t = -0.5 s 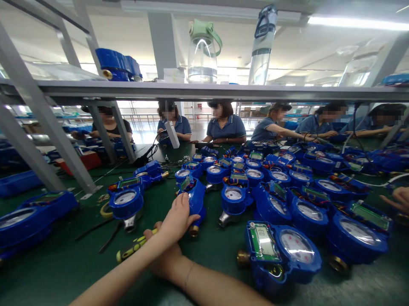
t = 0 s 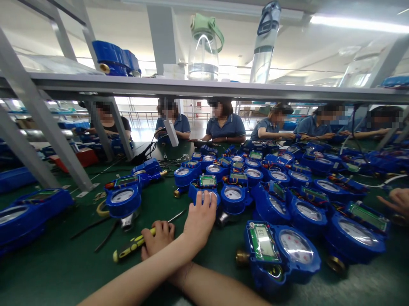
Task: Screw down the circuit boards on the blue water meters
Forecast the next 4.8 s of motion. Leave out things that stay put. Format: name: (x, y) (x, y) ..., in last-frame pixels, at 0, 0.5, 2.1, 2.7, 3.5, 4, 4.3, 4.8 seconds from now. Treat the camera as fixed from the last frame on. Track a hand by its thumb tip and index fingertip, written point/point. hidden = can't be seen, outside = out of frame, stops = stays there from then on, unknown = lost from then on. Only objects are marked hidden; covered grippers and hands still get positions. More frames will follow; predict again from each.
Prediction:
yellow and black screwdriver: hidden hidden (164, 222) (147, 237) (145, 262) outside outside (113, 227)
blue water meter with silver fitting: (123, 198) (123, 198) (123, 198) (123, 198) (123, 197) (133, 215) (149, 229) (150, 248)
left hand: (209, 209)/(215, 194) (209, 211)/(205, 191) (158, 225)/(162, 212) (146, 242)/(148, 233) (135, 278)/(150, 254) outside outside/(99, 295) (119, 214)/(128, 210)

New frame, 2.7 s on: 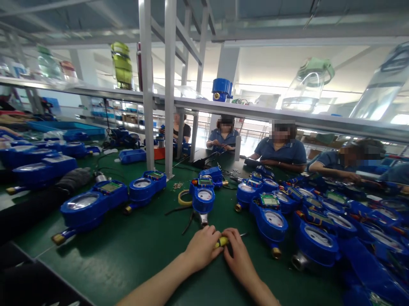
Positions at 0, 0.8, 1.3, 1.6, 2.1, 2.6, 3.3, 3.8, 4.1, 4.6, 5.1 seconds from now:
yellow and black screwdriver: (222, 242) (225, 268) (205, 295) (198, 284) (201, 221) (211, 216) stops
blue water meter with silver fitting: (203, 196) (203, 196) (214, 217) (233, 237) (234, 257) (237, 257) (235, 256) stops
left hand: (220, 247)/(220, 239) (220, 280)/(227, 262) outside (191, 292)/(211, 281) (209, 212)/(208, 210) (215, 214)/(212, 215) stops
right hand: (226, 245)/(219, 235) (205, 187)/(201, 192) (218, 207)/(213, 208) (238, 227)/(231, 229) (248, 240)/(245, 232) (250, 239)/(241, 221) (255, 243)/(244, 227) stops

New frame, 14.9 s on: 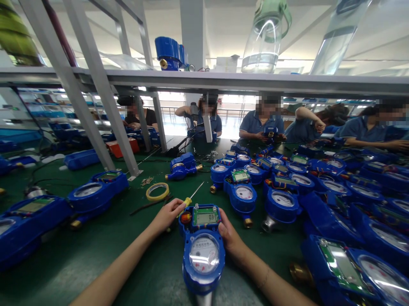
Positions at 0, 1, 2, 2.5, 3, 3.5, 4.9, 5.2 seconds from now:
yellow and black screwdriver: (185, 204) (185, 204) (170, 202) stops

